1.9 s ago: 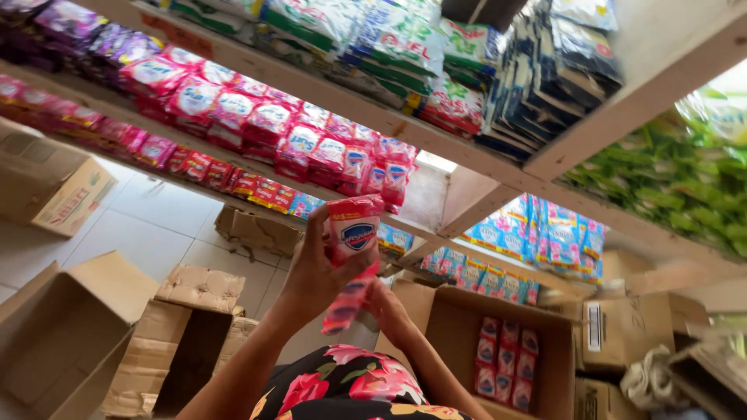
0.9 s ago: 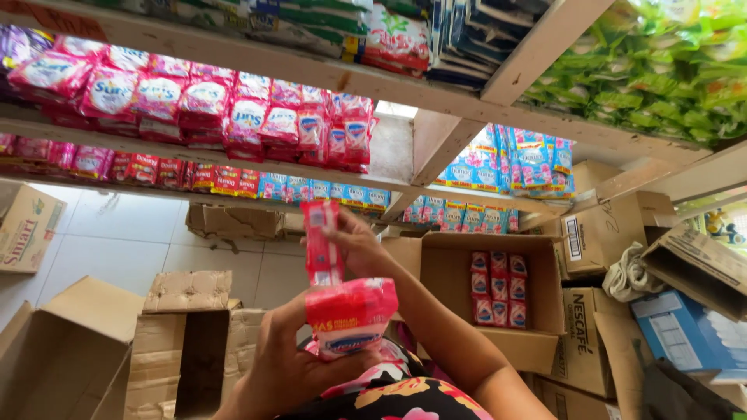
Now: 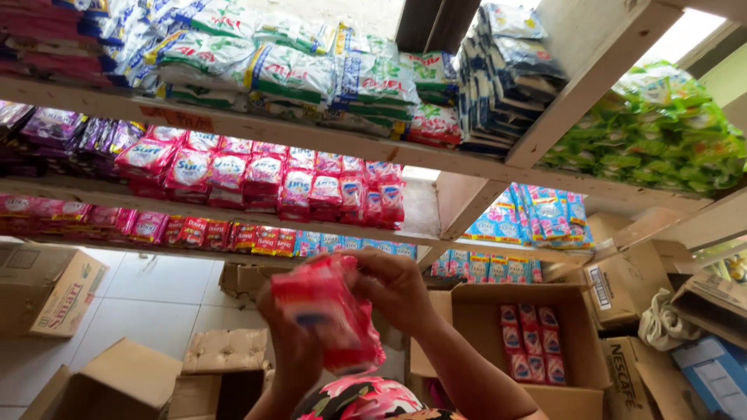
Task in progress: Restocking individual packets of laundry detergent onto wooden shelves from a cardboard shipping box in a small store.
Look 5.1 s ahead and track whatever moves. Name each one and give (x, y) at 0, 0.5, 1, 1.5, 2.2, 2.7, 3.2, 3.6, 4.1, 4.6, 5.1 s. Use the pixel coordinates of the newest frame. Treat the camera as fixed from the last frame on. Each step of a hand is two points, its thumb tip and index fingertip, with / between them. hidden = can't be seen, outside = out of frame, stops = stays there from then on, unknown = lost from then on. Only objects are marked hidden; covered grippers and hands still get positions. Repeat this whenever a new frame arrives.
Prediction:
pink Safeguard packet strip: (329, 313) (300, 298) (366, 256) (374, 220) (372, 249) (378, 239) (376, 246) (387, 226) (371, 206) stops
left hand: (314, 304)/(280, 270) (287, 268)/(261, 246) (355, 233)/(344, 235) (370, 190)/(365, 188) (368, 230)/(367, 210) (374, 218)/(371, 210) (378, 213)/(369, 196) (385, 205)/(381, 200) (357, 298)/(355, 293) (352, 369)/(342, 379) (448, 362)/(450, 363)
right hand: (348, 286)/(340, 262) (326, 317)/(313, 286) (375, 246)/(358, 255) (384, 196)/(388, 196) (379, 226)/(380, 218) (386, 216)/(385, 215) (383, 224)/(385, 218) (402, 212)/(400, 209) (364, 304)/(364, 301) (368, 363)/(371, 363) (467, 355)/(468, 355)

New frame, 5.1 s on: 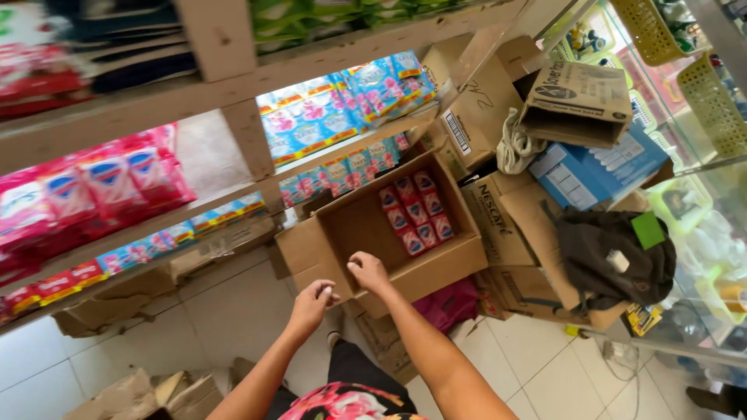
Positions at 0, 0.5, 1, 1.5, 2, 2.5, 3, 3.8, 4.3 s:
pink Safeguard packet strip: (399, 220) (399, 220) (395, 218) (404, 218) (358, 273) (245, 391) outside outside outside
left hand: (329, 290)/(333, 287) (322, 342)/(320, 339) (343, 325)/(339, 326) (344, 277)/(340, 273) (360, 310)/(350, 277) outside outside outside outside
right hand: (349, 264)/(352, 261) (412, 246)/(419, 235) (399, 249)/(408, 239) (403, 219)/(407, 201) (380, 260)/(392, 209) (219, 260)/(213, 260) (215, 393)/(202, 407) outside (192, 346)/(191, 342)

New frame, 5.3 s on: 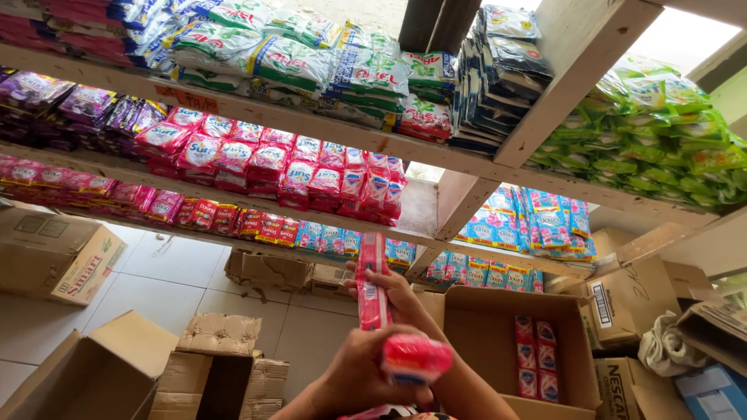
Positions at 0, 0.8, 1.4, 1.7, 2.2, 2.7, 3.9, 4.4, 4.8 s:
pink Safeguard packet strip: (388, 321) (303, 307) (320, 300) (324, 275) (332, 189) (328, 188) (337, 166) (345, 163) (355, 164)
left hand: (424, 397)/(422, 342) (295, 256)/(295, 255) (309, 265)/(321, 275) (317, 245)/(323, 249) (326, 162)/(333, 163) (312, 158)/(317, 160) (316, 127)/(324, 127) (308, 129)/(319, 130) (313, 130)/(326, 131)
right hand: (367, 268)/(353, 263) (343, 291)/(317, 292) (323, 301)/(317, 298) (329, 291)/(342, 263) (359, 208)/(359, 198) (359, 185)/(357, 181) (346, 176)/(356, 164) (355, 169)/(355, 153) (361, 173)/(362, 150)

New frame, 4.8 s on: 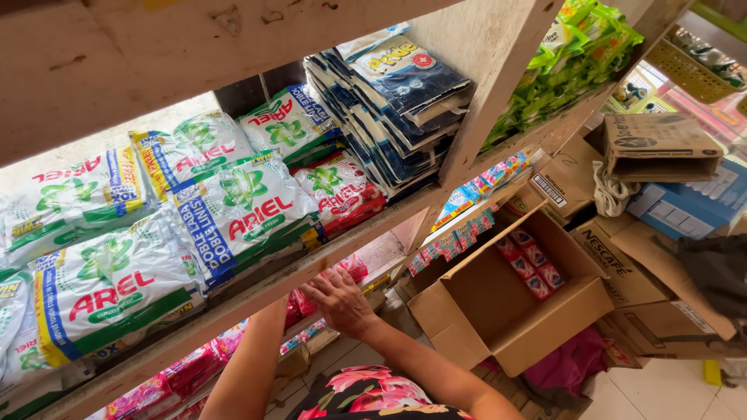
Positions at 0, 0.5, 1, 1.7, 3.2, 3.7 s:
pink Safeguard packet strip: (303, 301) (310, 308) (319, 304) (325, 296) (330, 292) (335, 291)
left hand: (223, 304)/(240, 293) (270, 263)/(283, 253) (289, 261)/(298, 252) (300, 269)/(299, 262) (319, 270)/(313, 259) (321, 274)/(314, 267)
right hand: (316, 303)/(300, 281) (305, 317)/(303, 291) (314, 321)/(308, 291) (355, 255)/(355, 247) (341, 267)/(347, 256) (349, 266)/(348, 266)

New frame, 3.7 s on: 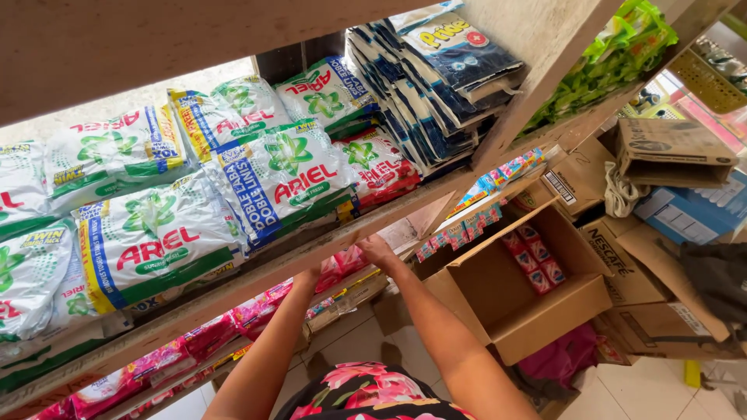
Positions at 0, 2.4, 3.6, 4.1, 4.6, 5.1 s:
pink Safeguard packet strip: (528, 262) (572, 264) outside outside outside outside
left hand: (325, 247)/(317, 241) outside outside outside outside/(505, 407) outside
right hand: (354, 241)/(353, 241) (542, 302)/(547, 292) outside outside outside outside

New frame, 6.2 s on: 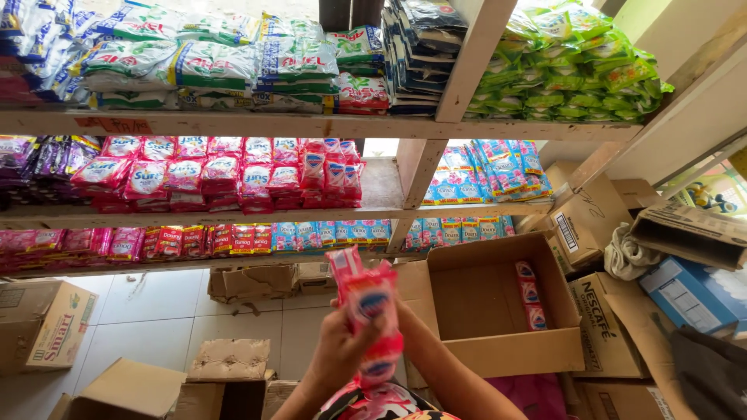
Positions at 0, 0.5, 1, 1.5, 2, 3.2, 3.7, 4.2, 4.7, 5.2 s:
pink Safeguard packet strip: (369, 317) (338, 284) (272, 270) (287, 306) (350, 268) (352, 198) (353, 199) (343, 182) stops
left hand: (379, 320)/(382, 313) (335, 292)/(339, 274) (231, 269)/(260, 248) (252, 276)/(262, 264) (345, 234)/(338, 229) (346, 176)/(335, 162) (343, 177)/(335, 162) (323, 214)/(314, 191) (357, 302)/(357, 300) (434, 306)/(447, 331)
right hand: (352, 284)/(340, 280) (354, 256)/(341, 243) (310, 305)/(312, 257) (303, 326)/(320, 283) (358, 237)/(344, 234) (357, 171)/(351, 175) (362, 168)/(355, 173) (381, 179)/(378, 182) (389, 294)/(383, 295) (439, 327)/(425, 336)

